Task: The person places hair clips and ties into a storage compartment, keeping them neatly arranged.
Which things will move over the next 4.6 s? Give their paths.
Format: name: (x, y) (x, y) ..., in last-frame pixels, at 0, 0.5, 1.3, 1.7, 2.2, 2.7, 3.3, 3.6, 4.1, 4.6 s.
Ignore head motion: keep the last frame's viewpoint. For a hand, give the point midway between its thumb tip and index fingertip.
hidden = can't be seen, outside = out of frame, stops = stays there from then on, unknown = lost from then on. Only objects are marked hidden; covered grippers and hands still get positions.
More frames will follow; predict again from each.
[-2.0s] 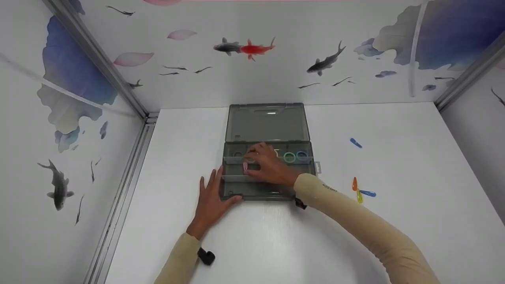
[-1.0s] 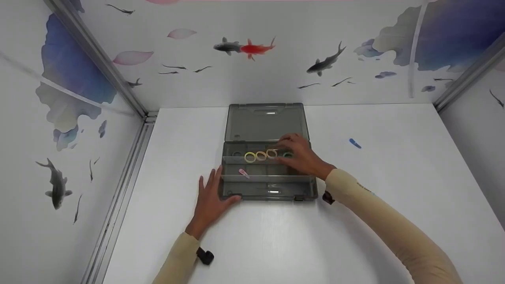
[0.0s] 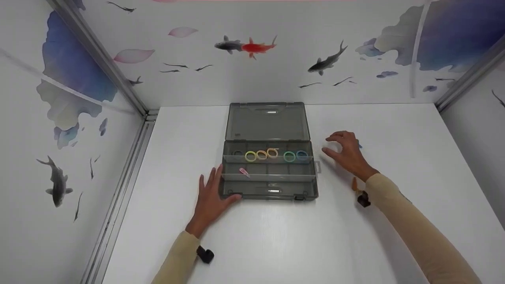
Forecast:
blue hair clip: hidden hidden (356, 143) (356, 143) (354, 143) (348, 145) (335, 146) (325, 148) (314, 151) (299, 155)
right hand: (327, 147) (345, 147) (361, 147) (361, 147) (361, 148) (354, 151) (343, 152) (333, 153) (322, 157) (308, 159)

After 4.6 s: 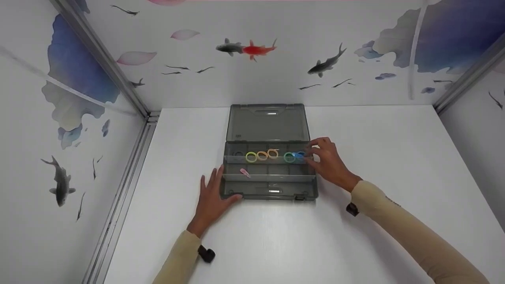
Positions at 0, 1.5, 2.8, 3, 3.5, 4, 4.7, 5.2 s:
blue hair clip: (299, 155) (258, 162) (246, 168) (246, 168) (254, 178) stops
right hand: (308, 160) (268, 164) (256, 169) (256, 169) (262, 168) (278, 170) (307, 167) (329, 172)

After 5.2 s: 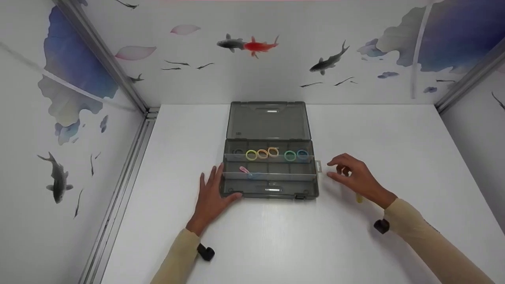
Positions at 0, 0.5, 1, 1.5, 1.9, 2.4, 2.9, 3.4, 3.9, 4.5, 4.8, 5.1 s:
orange hair clip: (355, 183) (355, 183) (355, 183) (355, 183) (355, 183) (355, 183) (354, 184) (354, 185) (352, 179) (340, 167) (331, 164) (322, 159)
right hand: (330, 171) (346, 182) (357, 186) (356, 185) (356, 184) (356, 184) (355, 183) (357, 185) (357, 182) (345, 171) (337, 167) (328, 162)

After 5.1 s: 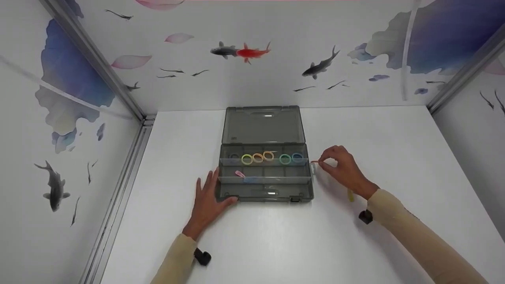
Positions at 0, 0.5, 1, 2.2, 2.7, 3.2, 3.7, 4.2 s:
orange hair clip: (316, 162) (302, 157) (289, 155) (261, 161) (255, 164) (253, 165) (260, 168) (260, 168)
right hand: (322, 164) (309, 160) (295, 159) (268, 166) (261, 166) (259, 168) (269, 165) (291, 164)

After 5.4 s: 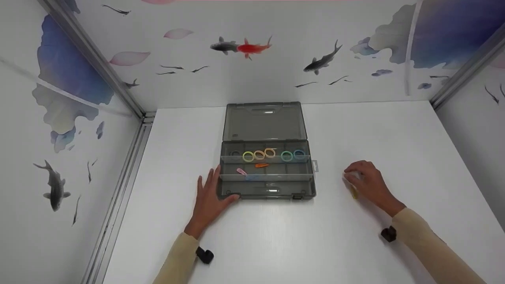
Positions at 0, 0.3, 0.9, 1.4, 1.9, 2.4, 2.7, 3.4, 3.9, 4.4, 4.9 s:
blue hair clip: (365, 190) (365, 190) (365, 190) (365, 190) (365, 190) (364, 188) (358, 179) (334, 169) (327, 166) (318, 166) (309, 168)
right hand: (347, 176) (356, 179) (364, 190) (370, 194) (373, 195) (372, 192) (366, 184) (343, 173) (335, 170) (325, 169) (318, 170)

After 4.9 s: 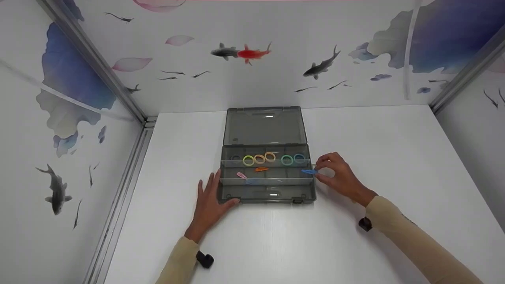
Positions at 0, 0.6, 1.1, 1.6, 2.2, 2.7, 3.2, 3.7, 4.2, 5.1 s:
blue hair clip: (309, 172) (306, 172) (304, 171) (303, 170) (301, 168) (297, 172) stops
right hand: (318, 174) (315, 174) (313, 173) (311, 171) (308, 169) (310, 168) (328, 175) (344, 187) (353, 194) (356, 198)

